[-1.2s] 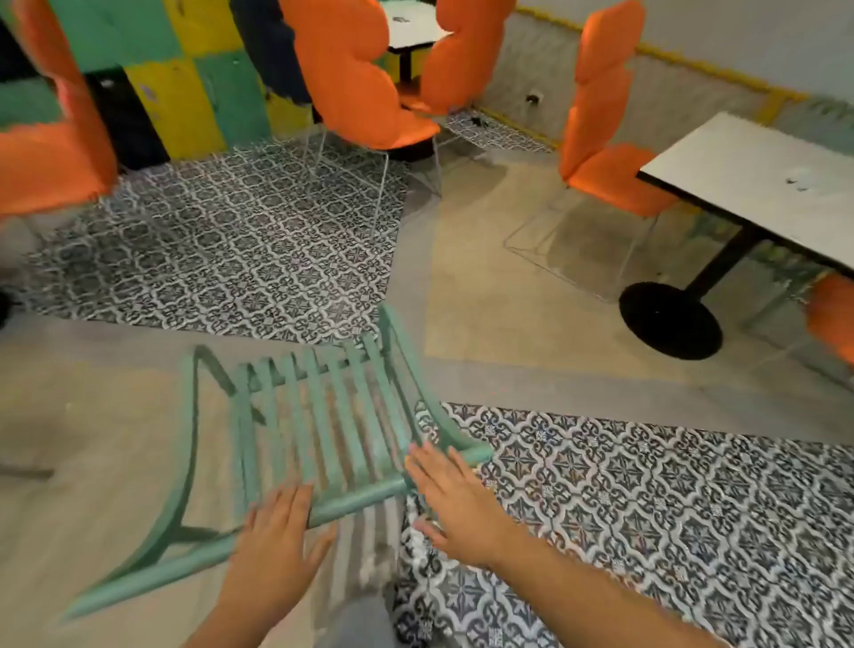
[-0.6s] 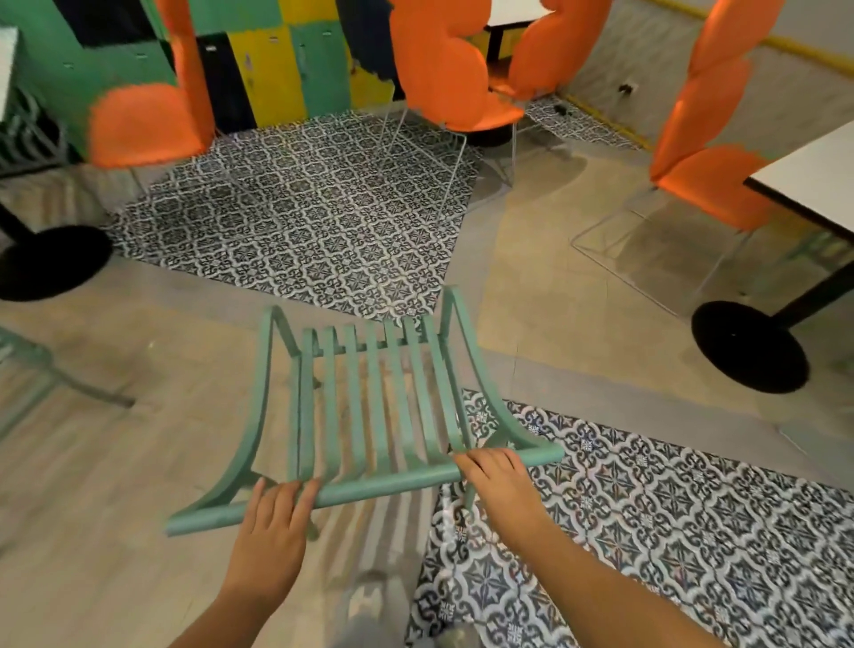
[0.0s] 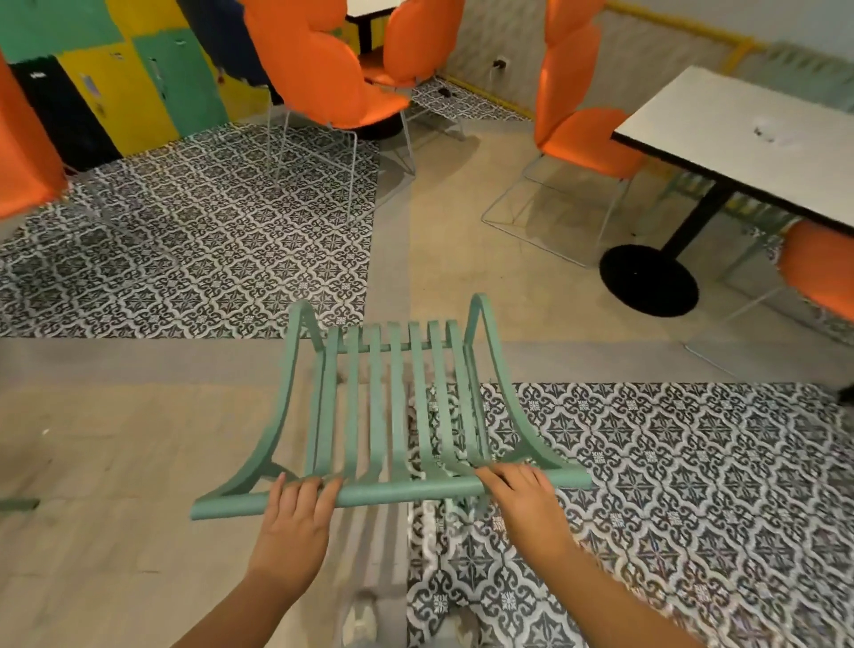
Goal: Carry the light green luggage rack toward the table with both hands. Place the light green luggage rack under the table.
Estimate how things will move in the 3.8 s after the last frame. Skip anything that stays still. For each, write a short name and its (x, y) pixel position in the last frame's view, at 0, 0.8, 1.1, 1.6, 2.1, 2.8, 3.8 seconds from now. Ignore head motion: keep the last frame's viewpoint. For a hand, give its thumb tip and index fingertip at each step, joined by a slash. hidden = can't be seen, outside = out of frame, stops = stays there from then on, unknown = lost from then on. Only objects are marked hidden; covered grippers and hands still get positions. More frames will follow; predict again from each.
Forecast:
light green slatted luggage rack (chair-like): (394, 412) (555, 414) (599, 377) (676, 313) (705, 240) (751, 195) (752, 193)
left hand: (308, 515)/(326, 479) (445, 425)/(457, 416) (504, 392)/(516, 377) (582, 318)/(583, 313) (624, 246)/(623, 242) (687, 203)/(687, 200) (689, 208)/(701, 201)
right hand: (508, 520)/(480, 476) (601, 582)/(615, 512) (644, 527)/(659, 464) (711, 399)/(712, 386) (738, 302)/(731, 298) (787, 251)/(792, 233) (807, 234)/(801, 232)

